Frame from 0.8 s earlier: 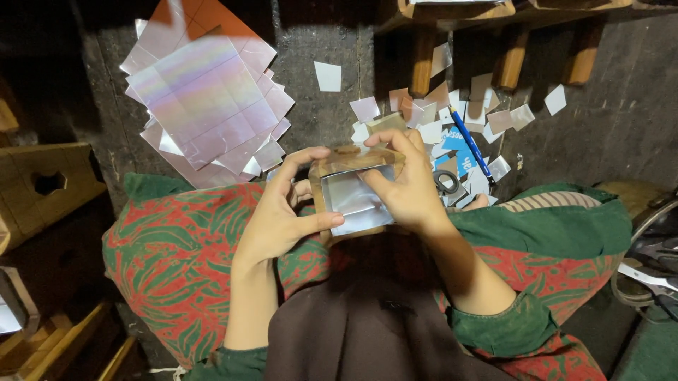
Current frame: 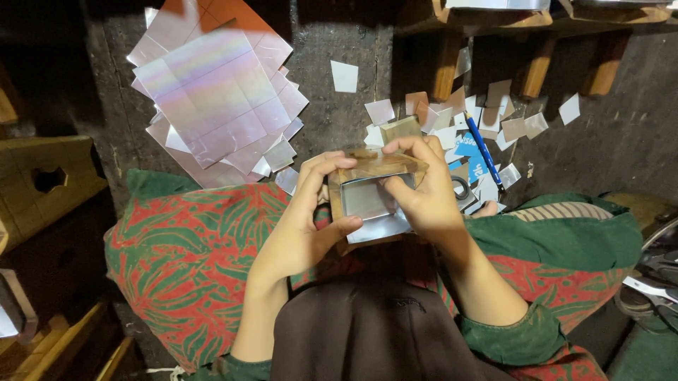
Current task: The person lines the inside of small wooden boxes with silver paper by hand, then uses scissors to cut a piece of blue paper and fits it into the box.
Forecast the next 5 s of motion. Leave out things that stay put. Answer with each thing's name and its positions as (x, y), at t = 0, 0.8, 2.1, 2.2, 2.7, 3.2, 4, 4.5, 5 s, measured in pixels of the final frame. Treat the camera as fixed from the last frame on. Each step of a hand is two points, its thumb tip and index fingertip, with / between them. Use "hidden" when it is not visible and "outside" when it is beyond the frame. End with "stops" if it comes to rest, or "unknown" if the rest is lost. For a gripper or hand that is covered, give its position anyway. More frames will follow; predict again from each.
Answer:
small wooden box: (375, 198) (373, 185) (376, 174) (381, 173) (389, 192) (424, 232) (440, 250) (441, 251) (440, 245)
folded silver paper liner: (376, 207) (373, 186) (376, 175) (381, 174) (389, 192) (425, 231) (440, 250) (441, 251) (439, 245)
blue pen: (482, 148) (482, 148) (482, 148) (482, 148) (445, 133) outside outside (506, 335) (516, 332)
left hand: (364, 221)/(353, 161) (351, 204)/(324, 144) (362, 184)/(330, 158) (365, 192)/(335, 165) (379, 225)/(344, 182) (398, 260)/(387, 197) (413, 275)/(396, 208) (398, 278)/(398, 209) (409, 274)/(401, 202)
right hand: (388, 181)/(387, 150) (375, 201)/(420, 114) (400, 168)/(413, 161) (422, 166)/(433, 166) (456, 143)/(458, 131) outside outside (513, 351)/(519, 359) outside

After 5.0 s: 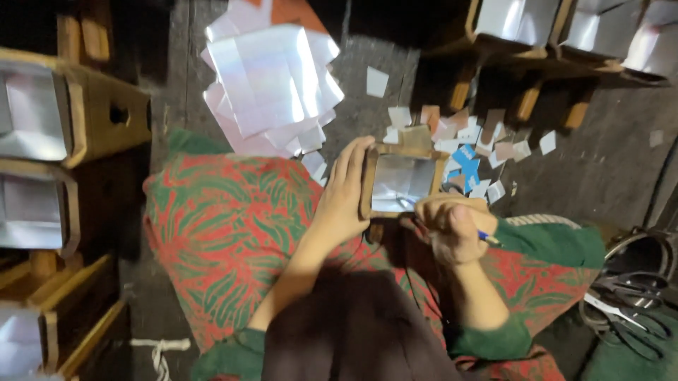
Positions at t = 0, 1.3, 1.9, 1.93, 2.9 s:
small wooden box: (403, 184) (404, 180) (404, 185) (404, 187) (376, 143)
folded silver paper liner: (402, 184) (404, 180) (404, 184) (404, 187) (377, 144)
blue pen: (450, 221) (428, 216) (436, 205) (453, 216) (470, 149)
left hand: (374, 216)/(374, 138) (372, 215)/(371, 137) (372, 217)/(371, 140) (374, 219)/(371, 141) (347, 155)/(339, 106)
right hand: (505, 248)/(496, 269) (490, 259)/(480, 269) (442, 187)/(429, 214) (460, 194)/(445, 220) (417, 162)/(431, 131)

